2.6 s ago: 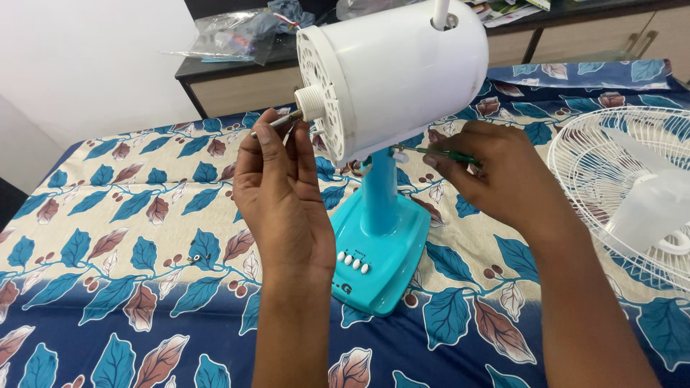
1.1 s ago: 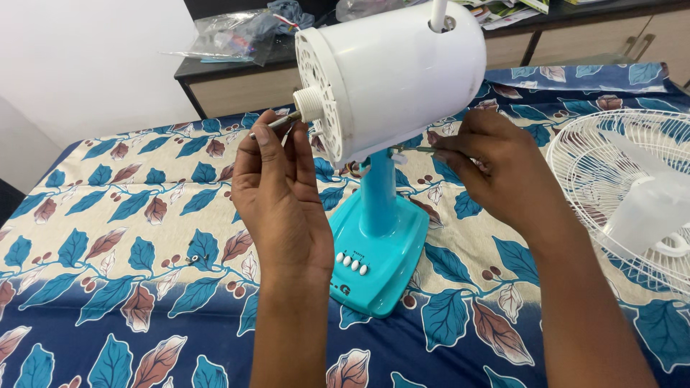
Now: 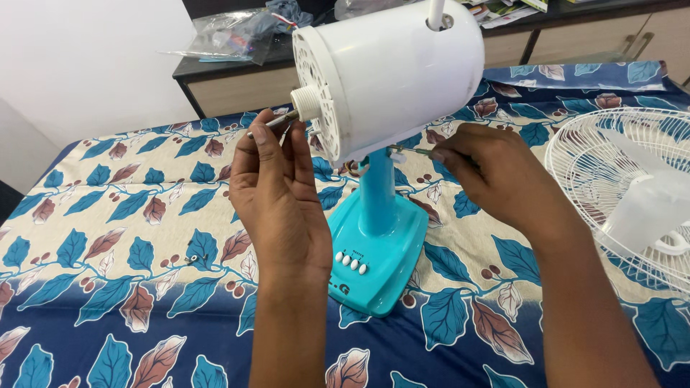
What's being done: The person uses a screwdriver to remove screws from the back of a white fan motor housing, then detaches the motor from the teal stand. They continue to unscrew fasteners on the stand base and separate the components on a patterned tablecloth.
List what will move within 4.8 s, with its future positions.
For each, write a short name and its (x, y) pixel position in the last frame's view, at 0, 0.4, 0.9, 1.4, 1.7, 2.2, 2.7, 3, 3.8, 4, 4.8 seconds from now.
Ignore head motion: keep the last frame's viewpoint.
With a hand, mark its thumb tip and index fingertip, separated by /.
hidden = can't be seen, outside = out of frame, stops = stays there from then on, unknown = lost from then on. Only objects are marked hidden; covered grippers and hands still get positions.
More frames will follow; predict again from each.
green screwdriver: (436, 154) (442, 149) (441, 151) (443, 156) (450, 153) (453, 150) (452, 153) (454, 152) (450, 153) stops
right hand: (439, 155)/(442, 154) (438, 159)/(437, 141) (447, 161)/(441, 143) (434, 164)/(434, 147) (440, 165)/(444, 154) (458, 162)/(451, 140) (452, 161)/(446, 148) (447, 166)/(445, 145) (450, 158)/(448, 154) (452, 161)/(444, 145) (450, 160)/(444, 145)

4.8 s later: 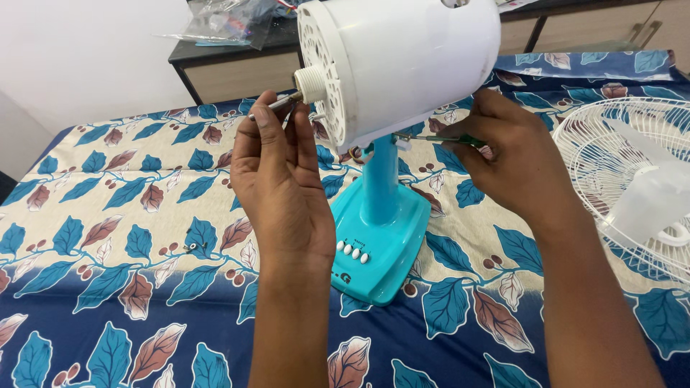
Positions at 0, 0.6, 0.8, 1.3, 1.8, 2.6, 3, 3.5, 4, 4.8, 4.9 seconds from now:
white fan motor housing: (399, 60) (395, 61) (394, 63) (401, 61) (406, 62) (401, 71) (400, 67) (386, 77) (342, 83) (400, 69) (406, 66)
green screwdriver: (448, 139) (446, 138) (446, 136) (450, 146) (446, 142) (447, 147) (454, 143) (298, 197) (202, 230) (404, 228) (436, 205)
brass screw: hidden hidden hidden hidden hidden hidden (416, 133) (279, 188) (188, 226) (212, 238) (212, 238)
left hand: (258, 112)/(276, 97) (257, 111)/(275, 99) (257, 113)/(274, 98) (260, 113)/(278, 99) (262, 113)/(280, 97) (257, 120)/(279, 117) (365, 110)/(259, 84) (354, 98)/(248, 110) (313, 91)/(243, 113) (360, 108)/(245, 85) (375, 109)/(231, 82)
right hand: (451, 147)/(445, 131) (448, 145)/(444, 129) (452, 141)/(448, 130) (414, 142)/(415, 135) (416, 137)/(417, 135) (431, 135)/(431, 120) (431, 120)/(433, 115) (337, 271)/(336, 256) (202, 240)/(203, 232) (374, 222)/(372, 213) (402, 190)/(396, 198)

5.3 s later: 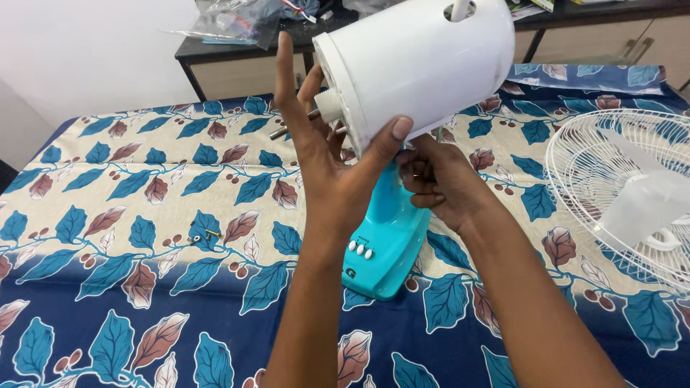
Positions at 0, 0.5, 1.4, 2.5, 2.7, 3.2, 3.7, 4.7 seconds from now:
white fan motor housing: (415, 69) (410, 70) (403, 66) (396, 75) (394, 74) (396, 65) stops
green screwdriver: (440, 177) (447, 143) (451, 129) (450, 121) (437, 129) (450, 131) (463, 133) (449, 141)
left hand: (408, 128)/(279, 60) (416, 127)/(281, 65) (415, 125)/(275, 76) (407, 120)/(269, 84) stops
right hand: (414, 130)/(410, 162) (418, 143)/(419, 137) (413, 147)/(421, 142) (427, 131)/(421, 146) (417, 136)/(416, 160) (429, 125)/(420, 154) (431, 133)/(428, 135) (424, 149)/(424, 135)

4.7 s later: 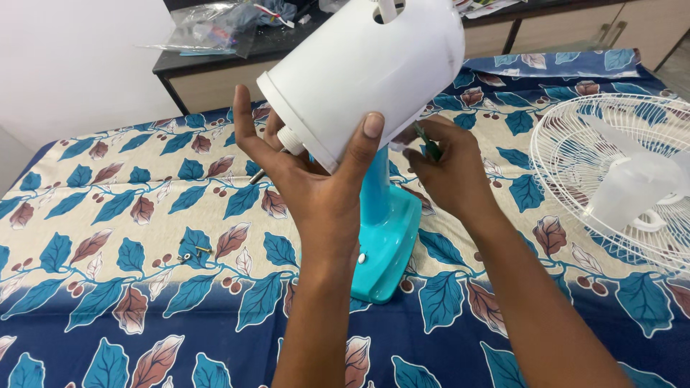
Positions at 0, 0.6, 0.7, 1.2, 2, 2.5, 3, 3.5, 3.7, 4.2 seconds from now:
white fan motor housing: (362, 75) (363, 75) (362, 74) (364, 74) (361, 75) (362, 75) (362, 75) (364, 75) (362, 75) (348, 79)
green screwdriver: (428, 143) (437, 137) (435, 136) (432, 138) (430, 141) (432, 141) (430, 143) (428, 146) (435, 141) (435, 173)
small white plastic knob: (397, 144) (398, 139) (398, 140) (399, 142) (397, 145) (398, 146) (399, 148) (396, 148) (413, 142) (429, 177)
left hand: (376, 127)/(238, 98) (374, 126)/(236, 94) (374, 125)/(236, 94) (375, 125)/(237, 94) (373, 125)/(236, 93) (374, 126)/(236, 94) (374, 125)/(238, 93) (375, 126)/(237, 95) (374, 127)/(238, 95) (357, 125)/(230, 97)
right hand: (404, 153)/(404, 139) (394, 156)/(409, 150) (397, 157)/(408, 144) (407, 137)/(407, 151) (405, 157)/(406, 140) (403, 157)/(406, 145) (399, 159)/(402, 142) (396, 157)/(401, 141) (400, 150)/(405, 136) (420, 177)/(428, 168)

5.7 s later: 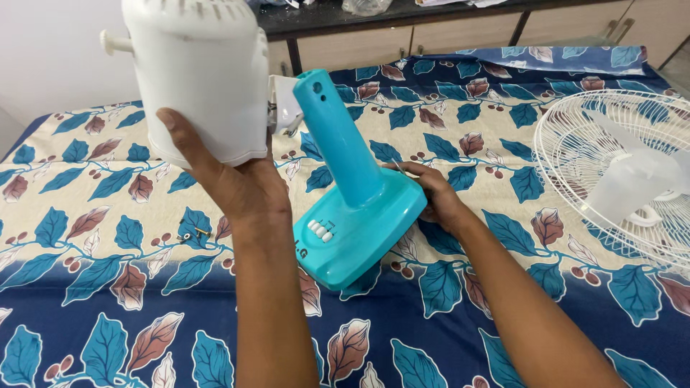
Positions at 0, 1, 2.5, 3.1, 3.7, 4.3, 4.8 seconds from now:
white fan motor housing: (201, 81) (210, 129) (233, 156) (230, 160) (241, 165) stops
teal fan stand: (359, 205) (365, 194) (376, 197) (366, 188) (343, 181) (326, 165) (327, 171)
green screwdriver: (403, 170) hidden hidden hidden (420, 198) (370, 244) (371, 238)
left hand: (169, 131)/(184, 89) (179, 159)/(209, 141) (250, 161)/(206, 185) (263, 183)/(248, 174) (324, 218)/(305, 200) (314, 212)/(290, 195) (322, 216)/(294, 200)
right hand: (408, 180)/(383, 167) (412, 190)/(409, 173) (437, 174)/(418, 167) (419, 160)/(411, 162) (421, 208)/(423, 192) (364, 249)/(355, 240) (367, 242)/(360, 225)

